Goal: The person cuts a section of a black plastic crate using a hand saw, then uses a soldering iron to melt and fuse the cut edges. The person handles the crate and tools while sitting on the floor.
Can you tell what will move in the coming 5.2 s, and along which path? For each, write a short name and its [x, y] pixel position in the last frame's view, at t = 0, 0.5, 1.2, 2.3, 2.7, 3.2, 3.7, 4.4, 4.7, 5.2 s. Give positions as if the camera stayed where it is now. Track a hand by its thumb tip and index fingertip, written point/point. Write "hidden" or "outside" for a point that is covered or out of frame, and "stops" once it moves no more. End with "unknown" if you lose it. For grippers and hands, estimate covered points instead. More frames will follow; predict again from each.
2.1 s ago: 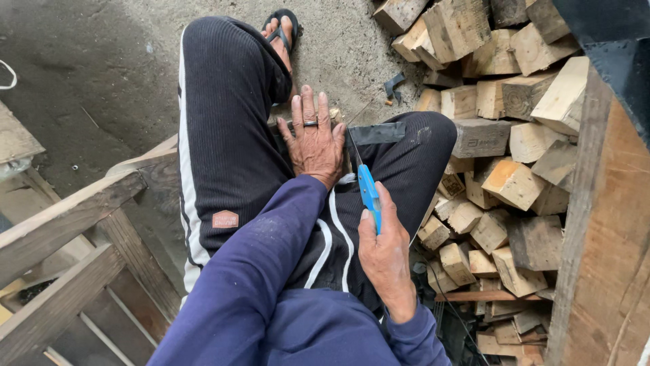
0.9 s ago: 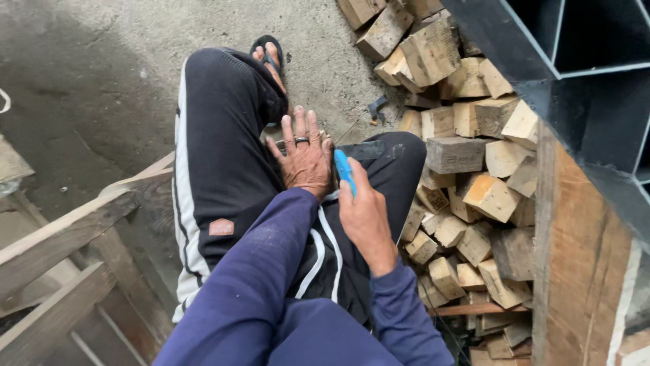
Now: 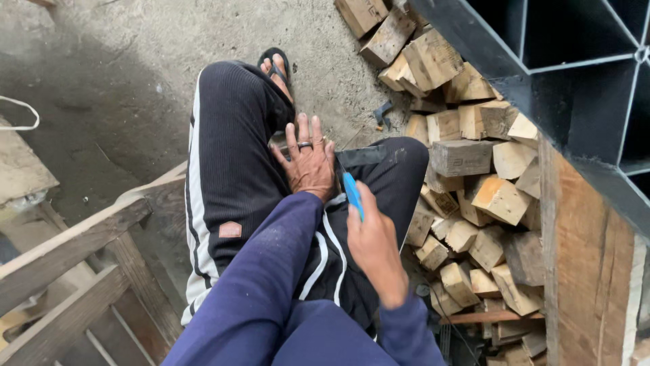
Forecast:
blue-handled hand saw: [351, 191] [350, 188] [357, 218] [353, 193] [358, 189] [354, 193] [433, 269] outside outside outside
long black plastic strip: [340, 159] [338, 159] [338, 168] [340, 161] [344, 147] [329, 150] [326, 176] outside outside outside
left hand: [331, 145]/[314, 120] [330, 144]/[313, 118] [330, 145]/[314, 119] [356, 153]/[340, 146] [356, 149]/[338, 149] [356, 145]/[341, 139] [345, 181]/[329, 176] outside outside outside
right hand: [349, 207]/[357, 181] [352, 206]/[359, 179] [355, 216]/[363, 186] [353, 196]/[360, 169] [359, 218]/[367, 192] [356, 209]/[364, 185] [435, 307]/[449, 282] outside outside outside

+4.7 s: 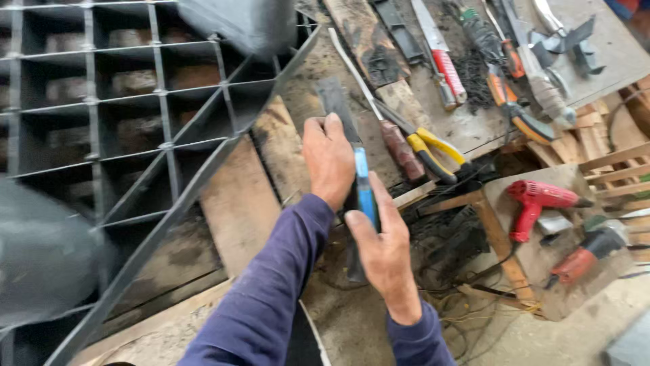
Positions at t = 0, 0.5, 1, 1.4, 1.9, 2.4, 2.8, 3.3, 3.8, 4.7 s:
blue-handled hand saw: [364, 183] [390, 130] [443, 125] [420, 132] [420, 132] [420, 132] hidden hidden hidden hidden
long black plastic strip: [350, 188] [370, 154] [357, 175] [357, 175] [357, 175] [357, 175] hidden hidden hidden hidden
short black plastic piece: hidden [324, 92] [359, 128] [370, 139] [372, 140] [351, 166] outside outside outside outside
green-handled soldering iron: [473, 22] [473, 22] [473, 22] [439, 55] [422, 55] [449, 168] outside outside outside outside
left hand: [332, 111]/[331, 121] [322, 101]/[312, 94] [352, 142]/[347, 135] [368, 148]/[362, 139] [366, 151]/[363, 136] [342, 163]/[357, 164] outside/[248, 357] outside outside outside
right hand: [358, 213]/[376, 176] [390, 154]/[402, 118] [442, 154]/[449, 126] [426, 90]/[434, 76] [413, 74]/[426, 71] [451, 191]/[434, 183] outside outside outside outside

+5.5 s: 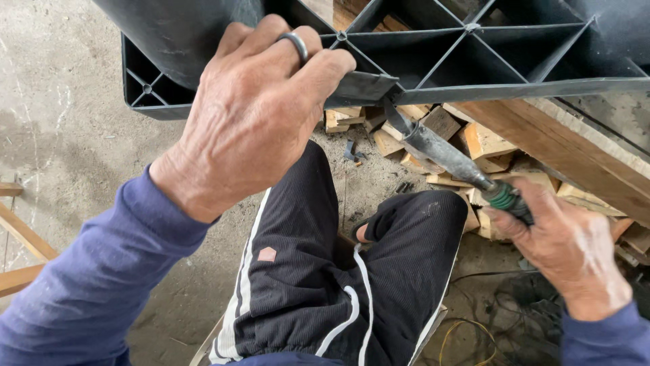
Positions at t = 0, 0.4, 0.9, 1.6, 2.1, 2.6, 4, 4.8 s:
short black plastic piece: [355, 87] [328, 137] [318, 177] [366, 35] [365, 43] [372, 52] [386, 40] [375, 52]
green-handled soldering iron: [477, 180] [504, 167] [501, 178] [411, 235] [405, 229] [412, 231] [414, 220] [417, 230]
left hand: [320, 84]/[340, 60] [306, 152]/[306, 126] [303, 180]/[300, 172] [346, 31]/[344, 21] [346, 47]/[340, 39] [344, 56]/[342, 48] [353, 53]/[349, 43] [345, 58]/[340, 51]
right hand: [489, 213]/[511, 185] [514, 196]/[535, 161] [518, 214]/[530, 184] [413, 285]/[387, 262] [408, 280]/[386, 260] [413, 283]/[390, 263] [411, 283]/[391, 261] [422, 286]/[398, 262]

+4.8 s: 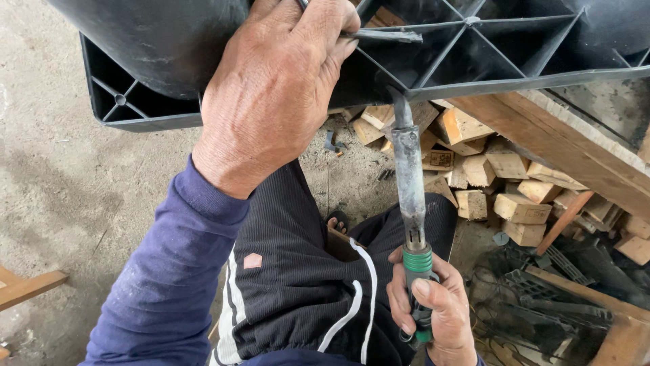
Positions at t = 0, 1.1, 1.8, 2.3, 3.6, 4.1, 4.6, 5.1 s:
short black plastic piece: [378, 36] [381, 36] [372, 30] [375, 30] [376, 31] [388, 43] [345, 97] [349, 94]
green-handled soldering iron: [413, 224] [408, 224] [377, 190] [373, 189] [383, 188] [412, 213] [412, 213] [416, 207]
left hand: [344, 42]/[339, 34] [346, 42]/[346, 28] [342, 36]/[336, 26] [343, 39]/[341, 25] [346, 34]/[343, 26] [335, 62]/[365, 22] [327, 112]/[320, 102] [326, 103]/[329, 97]
right hand: [421, 281]/[394, 257] [417, 277]/[391, 256] [365, 216]/[384, 208] [362, 214]/[383, 206] [374, 213]/[394, 210] [415, 267]/[398, 245] [419, 269]/[391, 252] [428, 260]/[402, 247]

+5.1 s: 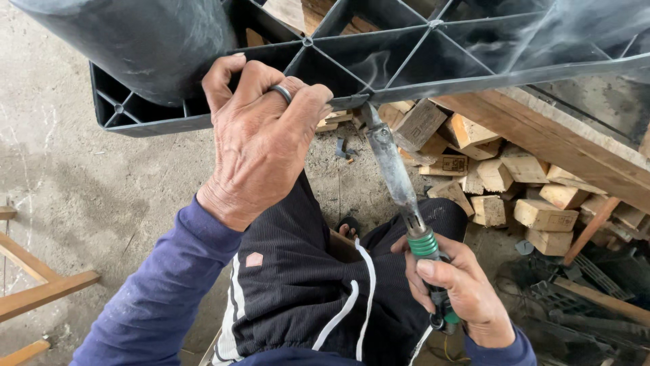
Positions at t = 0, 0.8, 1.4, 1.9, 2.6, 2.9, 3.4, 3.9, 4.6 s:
green-handled soldering iron: [411, 211] [423, 217] [425, 216] [420, 215] [428, 215] stops
right hand: [422, 262]/[398, 251] [435, 266]/[409, 255] [439, 264]/[413, 252] [434, 262]/[411, 252] [440, 265]/[414, 252] [440, 265]/[416, 251] [442, 263]/[419, 249] [440, 259]/[420, 249] [435, 261]/[416, 250]

